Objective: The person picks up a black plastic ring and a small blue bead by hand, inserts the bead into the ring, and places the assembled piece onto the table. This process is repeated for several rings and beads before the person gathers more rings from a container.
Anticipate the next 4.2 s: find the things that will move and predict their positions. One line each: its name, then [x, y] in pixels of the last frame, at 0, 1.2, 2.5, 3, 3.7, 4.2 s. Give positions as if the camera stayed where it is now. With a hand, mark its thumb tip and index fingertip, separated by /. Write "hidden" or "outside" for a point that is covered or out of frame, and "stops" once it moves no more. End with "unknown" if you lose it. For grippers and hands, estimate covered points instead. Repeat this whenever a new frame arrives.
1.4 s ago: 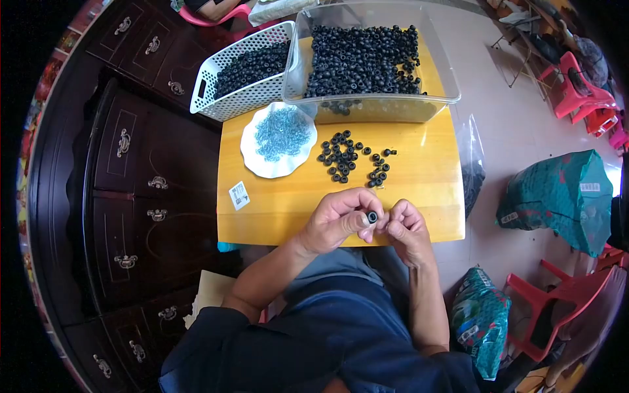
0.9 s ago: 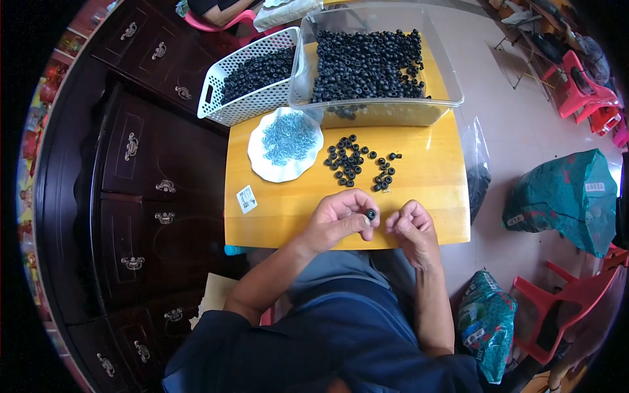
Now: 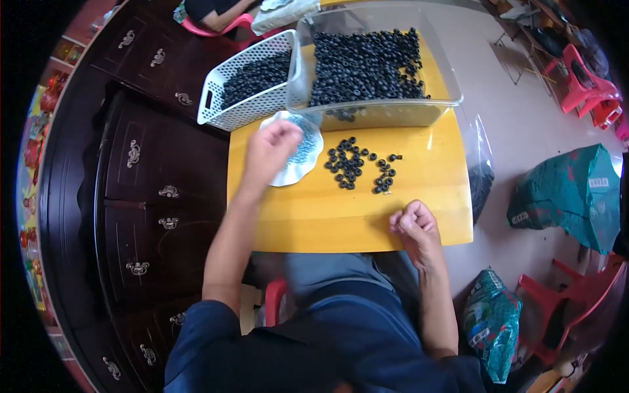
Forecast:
black plastic ring: [377, 190] [394, 209] [392, 218] stops
left hand: [298, 137]/[301, 134] [391, 216]/[392, 203] [382, 218]/[389, 207] [381, 220]/[387, 198] stops
right hand: [405, 218]/[407, 216] [403, 215]/[402, 207] [394, 220]/[393, 213] stops

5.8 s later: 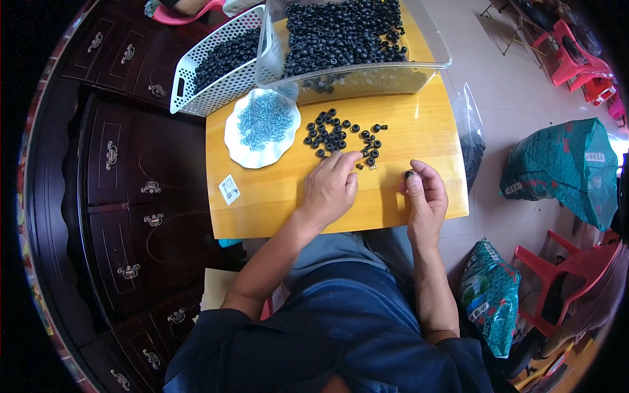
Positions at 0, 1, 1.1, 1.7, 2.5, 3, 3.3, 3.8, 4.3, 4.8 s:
black plastic ring: [409, 175] [397, 179] [396, 181] [388, 192] [394, 194] [393, 192] [390, 191] stops
small black plastic plug: [360, 167] hidden hidden hidden hidden [352, 169] [371, 183] [383, 189] [371, 184] [380, 190]
left hand: [353, 172]/[358, 156] [378, 181]/[376, 177] [378, 181]/[376, 177] [382, 195]/[383, 186] [354, 167]/[357, 160] [351, 169]/[357, 156] [367, 186]/[373, 167] [379, 192]/[387, 183] [369, 187]/[372, 179] [379, 194]/[377, 187]
right hand: [412, 177]/[411, 166] [402, 182]/[399, 170] [400, 183]/[398, 171] [392, 194]/[387, 185] [402, 195]/[392, 186] [401, 191]/[393, 184] [398, 191]/[391, 183] stops

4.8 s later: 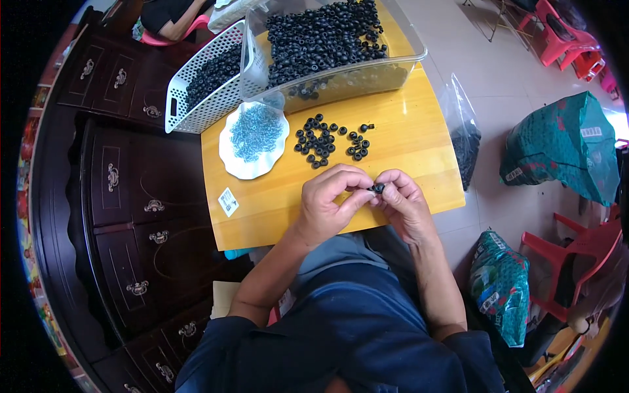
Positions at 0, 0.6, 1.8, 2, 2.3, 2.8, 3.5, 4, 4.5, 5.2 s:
black plastic ring: [378, 188] [378, 191] [371, 204] [372, 203] [371, 202] [372, 203] hidden hidden hidden hidden
left hand: [369, 193]/[366, 186] [373, 200]/[368, 191] [374, 213]/[376, 199] [372, 211]/[377, 196] [370, 206]/[377, 192] [372, 208]/[375, 196] [255, 150]/[260, 137] [274, 149]/[277, 145] [344, 171]/[343, 161] [353, 155]/[355, 150]
right hand: [387, 187]/[380, 183] [385, 189]/[381, 185] [380, 200]/[386, 194] [379, 202]/[384, 192] [375, 199]/[384, 191] [382, 196]/[385, 191] [388, 187]/[390, 183] [386, 185]/[389, 181] stops

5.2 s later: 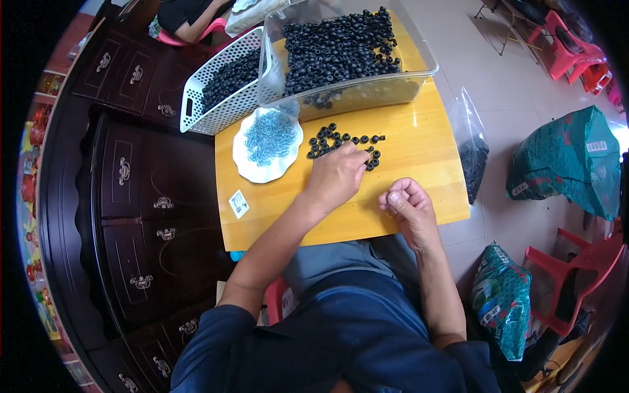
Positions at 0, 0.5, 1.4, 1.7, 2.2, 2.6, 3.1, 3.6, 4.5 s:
black plastic ring: [370, 167] hidden hidden [392, 194] [389, 193] [386, 195] [385, 194] [378, 204] [387, 198]
left hand: [363, 165]/[365, 160] [369, 174]/[368, 166] [378, 211]/[387, 192] [290, 167]/[289, 162] [273, 161]/[270, 158] [268, 160]/[269, 157] [364, 196]/[368, 190] [370, 208]/[371, 201] [360, 171]/[357, 169]
right hand: [392, 194]/[393, 192] [392, 193]/[393, 191] [387, 196]/[386, 191] [396, 193]/[390, 186] [392, 194]/[386, 186] [390, 196]/[384, 187] [392, 196]/[385, 187] [381, 204]/[376, 199] [393, 199]/[387, 191]

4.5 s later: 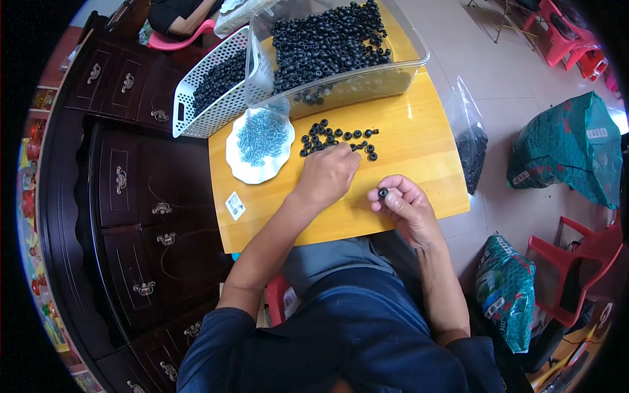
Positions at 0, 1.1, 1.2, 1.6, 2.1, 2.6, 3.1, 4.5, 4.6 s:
black plastic ring: [383, 194] [381, 194] [381, 193] [379, 192] [379, 193] [379, 193] [369, 212] stops
left hand: [355, 166]/[352, 165] [372, 197]/[376, 190] [370, 197]/[374, 190] [371, 195]/[372, 188] [369, 197]/[373, 188] [369, 198]/[374, 190] [362, 219]/[372, 205] [370, 217]/[385, 204] [371, 216]/[385, 206]
right hand: [389, 194]/[383, 186] [388, 192]/[381, 188] [388, 192]/[381, 188] [384, 192]/[381, 186] [385, 193]/[380, 187] [384, 194]/[380, 189] [376, 210]/[377, 190] [381, 212]/[389, 197] [381, 211]/[390, 196]

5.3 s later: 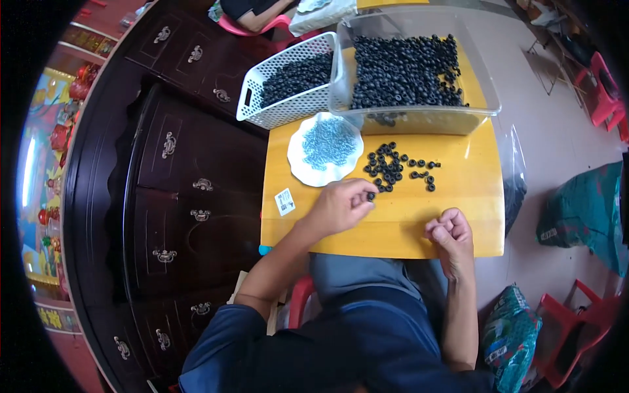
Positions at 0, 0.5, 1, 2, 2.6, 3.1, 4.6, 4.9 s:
black plastic ring: [430, 188] [430, 188] [430, 188] [430, 188] [430, 188] [415, 188] hidden [414, 203]
left hand: [370, 205]/[375, 193] [291, 105]/[290, 89] [322, 165]/[327, 163] [320, 167]/[325, 164] [320, 168]/[320, 166] [336, 177]/[335, 174] [411, 198]/[416, 191] [404, 202]/[408, 196]
right hand: [437, 228]/[443, 221] [436, 223]/[440, 218] [439, 222]/[441, 219] [437, 222]/[440, 221] [435, 196]/[440, 186] [424, 196]/[421, 188] [421, 198]/[420, 194] [418, 203]/[418, 201]

